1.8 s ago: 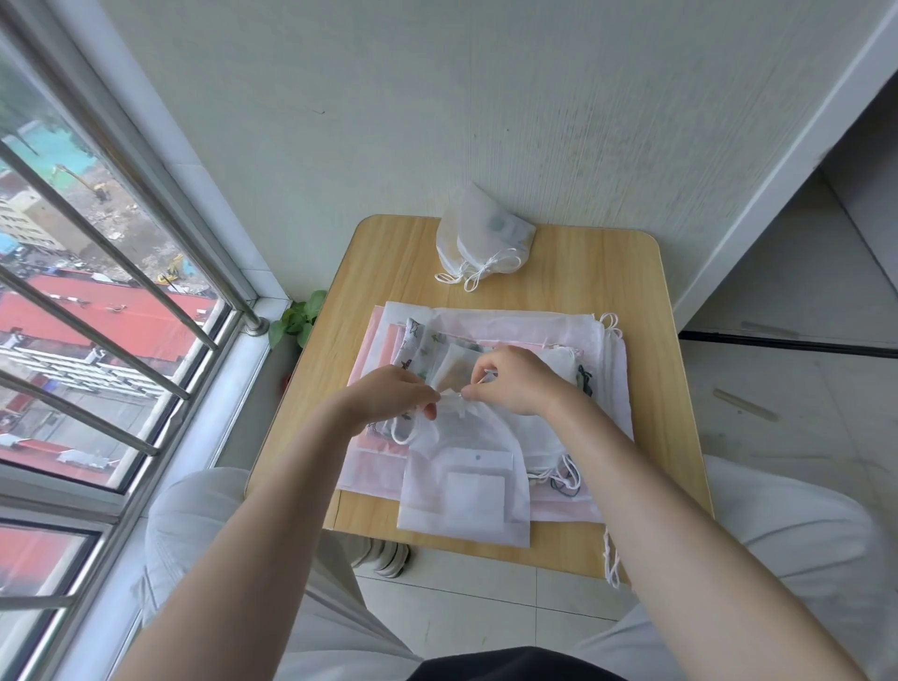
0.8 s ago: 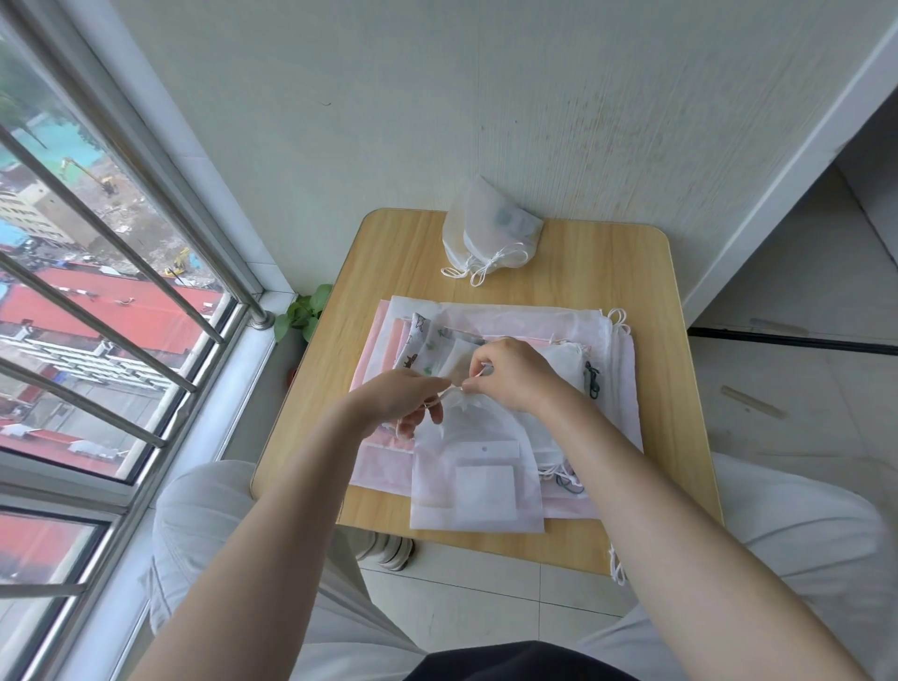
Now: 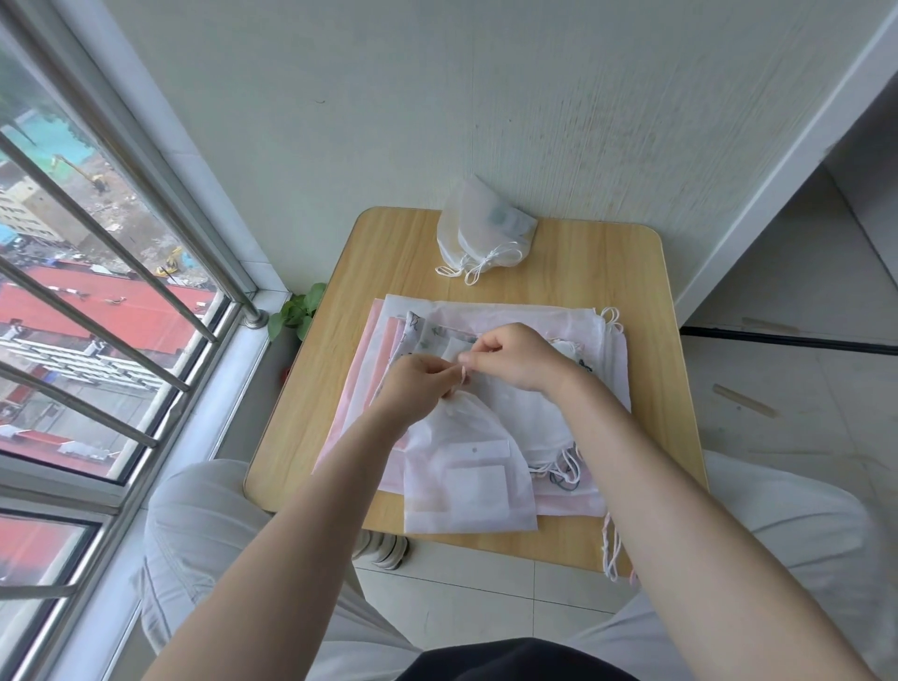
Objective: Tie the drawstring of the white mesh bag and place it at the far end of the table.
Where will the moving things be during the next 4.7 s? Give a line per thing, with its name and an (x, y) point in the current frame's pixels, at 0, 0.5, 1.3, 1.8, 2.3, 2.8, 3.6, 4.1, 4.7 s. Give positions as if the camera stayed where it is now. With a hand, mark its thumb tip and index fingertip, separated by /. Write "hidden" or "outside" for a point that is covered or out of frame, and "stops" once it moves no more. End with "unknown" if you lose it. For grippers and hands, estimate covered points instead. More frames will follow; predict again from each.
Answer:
white mesh drawstring bag with white square packet: (467, 465) (467, 467) (470, 462) (477, 467) (478, 467) (466, 472) (461, 463) (465, 444) (493, 344)
left hand: (459, 370)/(464, 387) (454, 365)/(461, 390) (460, 368)/(453, 370) (459, 369)/(439, 368) (469, 385)/(462, 383) (461, 381)/(454, 380) (472, 373)/(461, 392) (436, 369)/(421, 388) (469, 282)/(447, 291)
right hand: (459, 359)/(469, 370) (464, 373)/(455, 365) (459, 385)/(469, 362) (467, 380)/(474, 372) (463, 371)/(462, 372) (469, 381)/(469, 389) (478, 382)/(475, 378) (492, 358)/(496, 361) (522, 302)/(522, 303)

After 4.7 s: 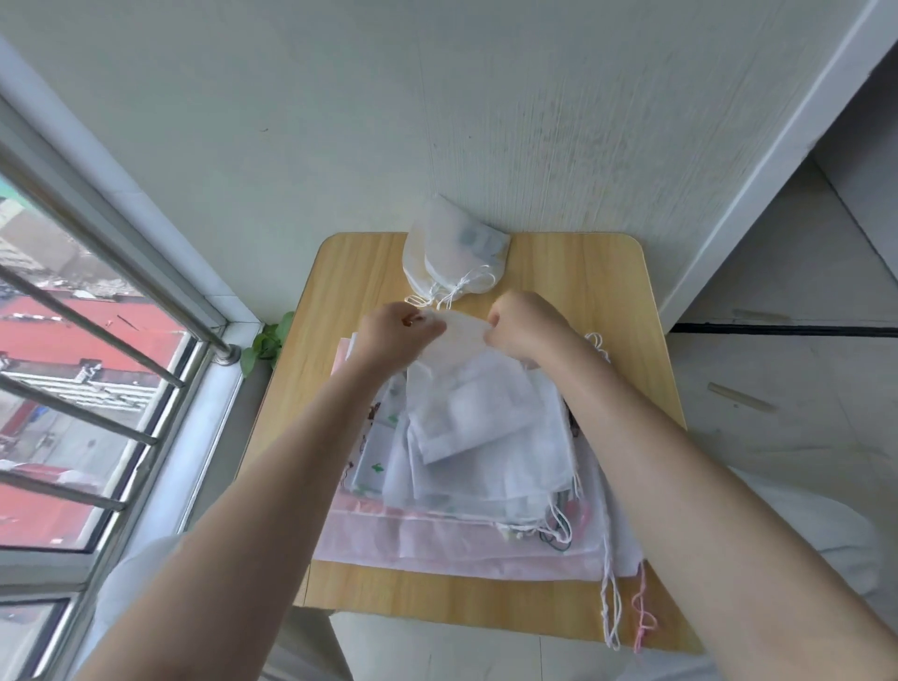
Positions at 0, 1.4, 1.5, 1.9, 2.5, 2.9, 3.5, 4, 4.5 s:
white mesh drawstring bag with white square packet: (467, 389) (432, 257) stops
white mesh drawstring bag with brown item: (498, 463) (498, 463) (498, 463) (489, 454) (500, 472) (448, 477) (430, 493) (420, 503) (423, 523)
left hand: (436, 322)/(411, 336) (483, 396)/(482, 380) (487, 412)/(488, 377) (464, 399)/(468, 377) (483, 413)/(471, 398) (391, 433)/(395, 433) (326, 401)/(345, 399) (311, 411)/(319, 425) (352, 400)/(360, 433)
right hand: (496, 337)/(496, 338) (489, 358)/(510, 357) (497, 386)/(515, 373) (531, 356)/(529, 347) (498, 377)/(480, 391) (465, 397)/(475, 401) (452, 372)/(479, 405) (479, 360)/(481, 376) (458, 378)/(479, 393)

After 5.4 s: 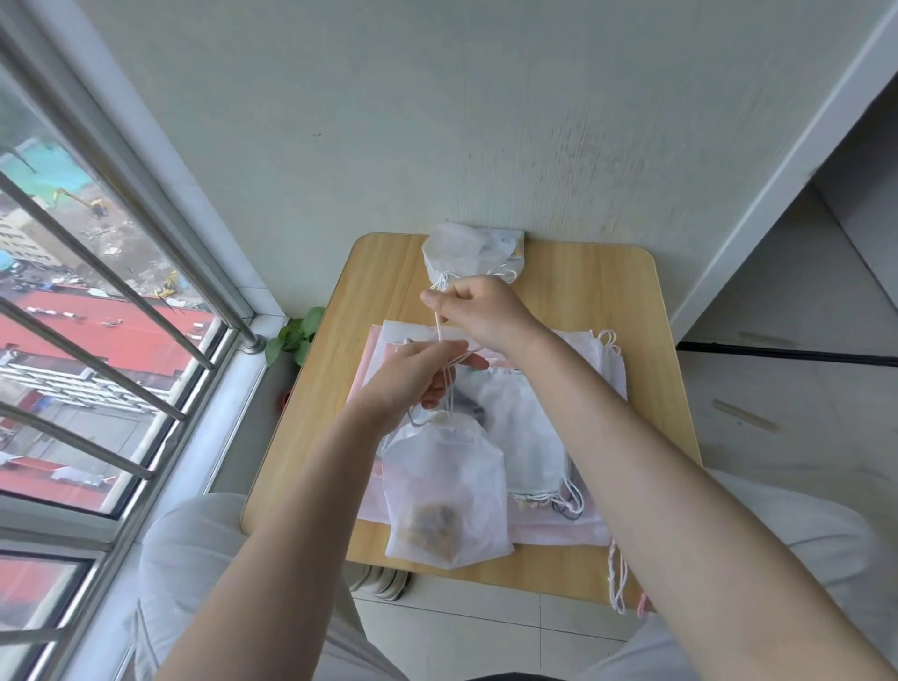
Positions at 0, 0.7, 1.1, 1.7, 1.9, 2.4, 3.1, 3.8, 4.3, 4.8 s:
white mesh drawstring bag with brown item: (446, 490) (444, 487) (443, 485) (445, 494) (445, 493) (446, 490) (445, 492) (453, 493) (465, 489) (460, 494)
left hand: (460, 342)/(481, 369) (424, 339)/(442, 356) (425, 339)/(441, 348) (414, 338)/(436, 356) (402, 342)/(422, 360) (391, 356)/(391, 378) (404, 362)/(394, 395) (452, 422)/(453, 411) (461, 408)/(432, 422) (458, 390)/(456, 407)
right hand: (424, 293)/(443, 320) (465, 360)/(464, 374) (425, 384)/(436, 387) (440, 376)/(439, 378) (435, 383)/(436, 392) (496, 328)/(508, 358) (442, 394)/(469, 403) (473, 411)/(476, 409) (470, 399)/(471, 399) (462, 404)/(475, 408)

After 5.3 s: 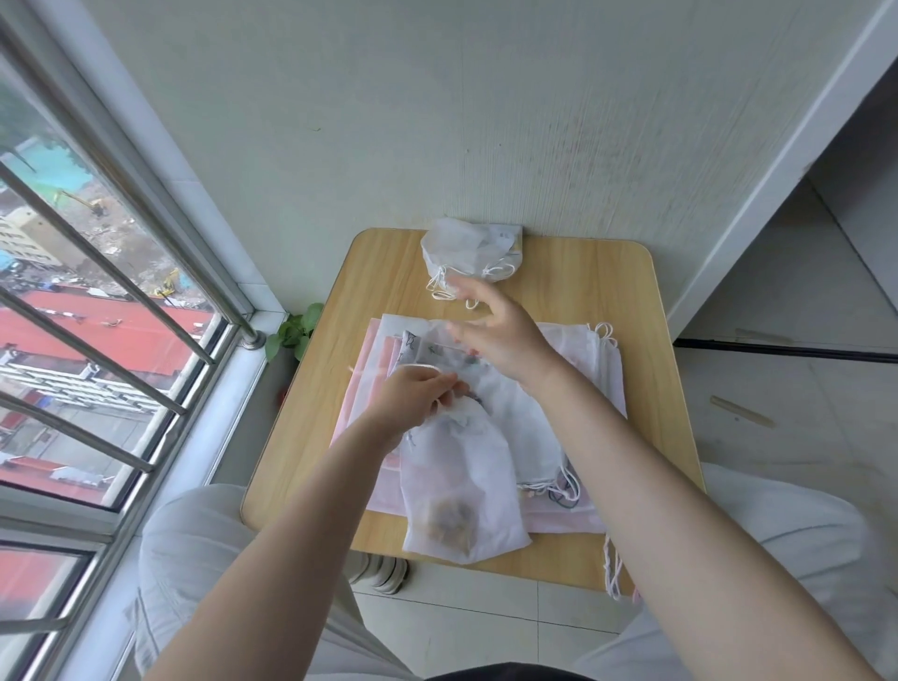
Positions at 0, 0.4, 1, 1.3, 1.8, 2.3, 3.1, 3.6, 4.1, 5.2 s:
white mesh drawstring bag with brown item: (460, 480) (468, 483) (467, 484) (467, 480) (463, 477) (452, 476) (463, 447) (475, 422) (442, 236) (391, 253)
white mesh drawstring bag with dark hair tie: (516, 427) (516, 427) (516, 427) (516, 427) (516, 427) (516, 427) (516, 427) (516, 427) (516, 427) (582, 360)
left hand: (450, 374)/(455, 399) (457, 384)/(461, 402) (469, 379)/(456, 376) (473, 390)/(459, 384) (452, 396)/(460, 386) (468, 382)/(460, 386) (431, 369)/(423, 383) (477, 339)/(467, 338) (437, 271)/(428, 278) (505, 358)/(502, 368)
right hand: (451, 324)/(443, 288) (469, 386)/(466, 384) (467, 396)/(477, 380) (467, 386)/(468, 378) (468, 387)/(466, 392) (469, 389)/(473, 390) (488, 357)/(496, 359) (495, 386)/(522, 385) (500, 247)/(494, 251) (517, 338)/(505, 337)

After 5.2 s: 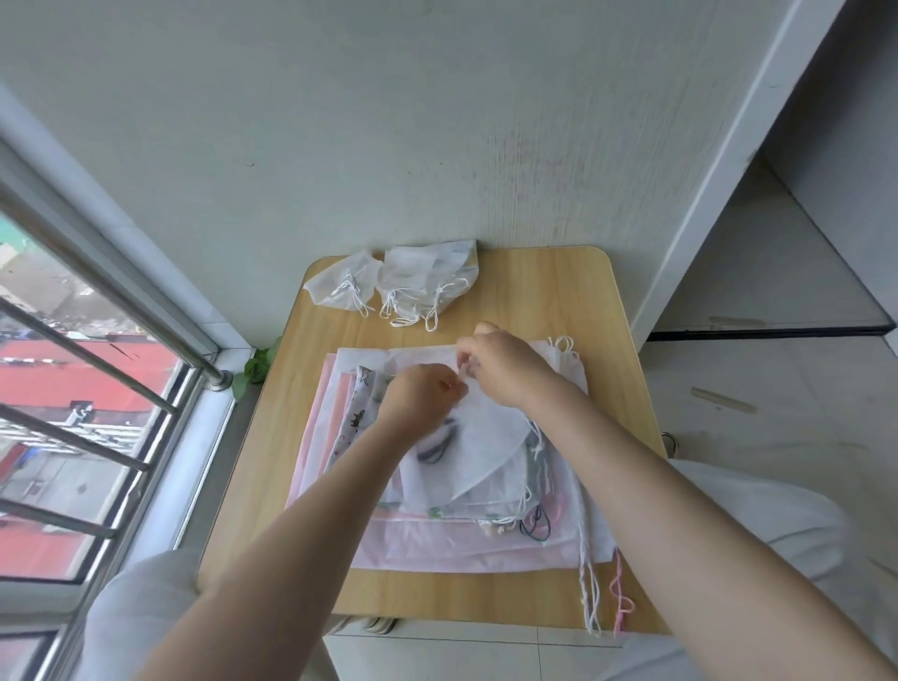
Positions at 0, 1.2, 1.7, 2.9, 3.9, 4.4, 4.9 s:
white mesh drawstring bag with dark hair tie: (470, 442) (417, 489) (425, 492) (421, 536) (427, 538) (424, 533) (433, 526)
left hand: (462, 387)/(460, 397) (339, 398)/(339, 405) (323, 404)/(326, 413) (391, 369)/(413, 392) (416, 417)/(426, 425) (430, 411)/(442, 433) (423, 408)/(429, 416)
right hand: (471, 365)/(459, 365) (415, 411)/(437, 406) (472, 358)/(479, 367) (399, 448)/(399, 450) (429, 454)/(436, 449) (392, 334)/(384, 337) (433, 412)/(447, 423)

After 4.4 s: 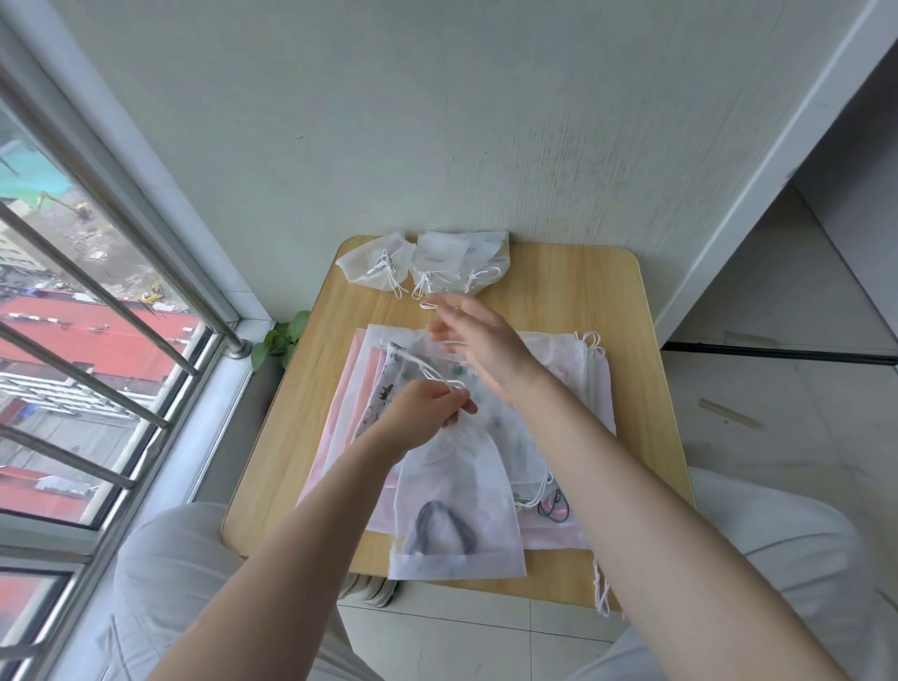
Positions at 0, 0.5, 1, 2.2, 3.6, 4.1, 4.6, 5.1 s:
left hand: (462, 389)/(472, 411) (454, 386)/(460, 394) (455, 411)/(456, 397) (460, 400)/(459, 395) (424, 406)/(430, 417) (470, 390)/(432, 424) (434, 409)/(431, 427) (453, 411)/(467, 414)
right hand: (436, 310)/(426, 312) (464, 390)/(476, 403) (468, 381)/(460, 383) (461, 378)/(455, 389) (458, 424)/(469, 418) (460, 410)/(462, 405) (462, 415)/(462, 415) (462, 418)/(470, 424)

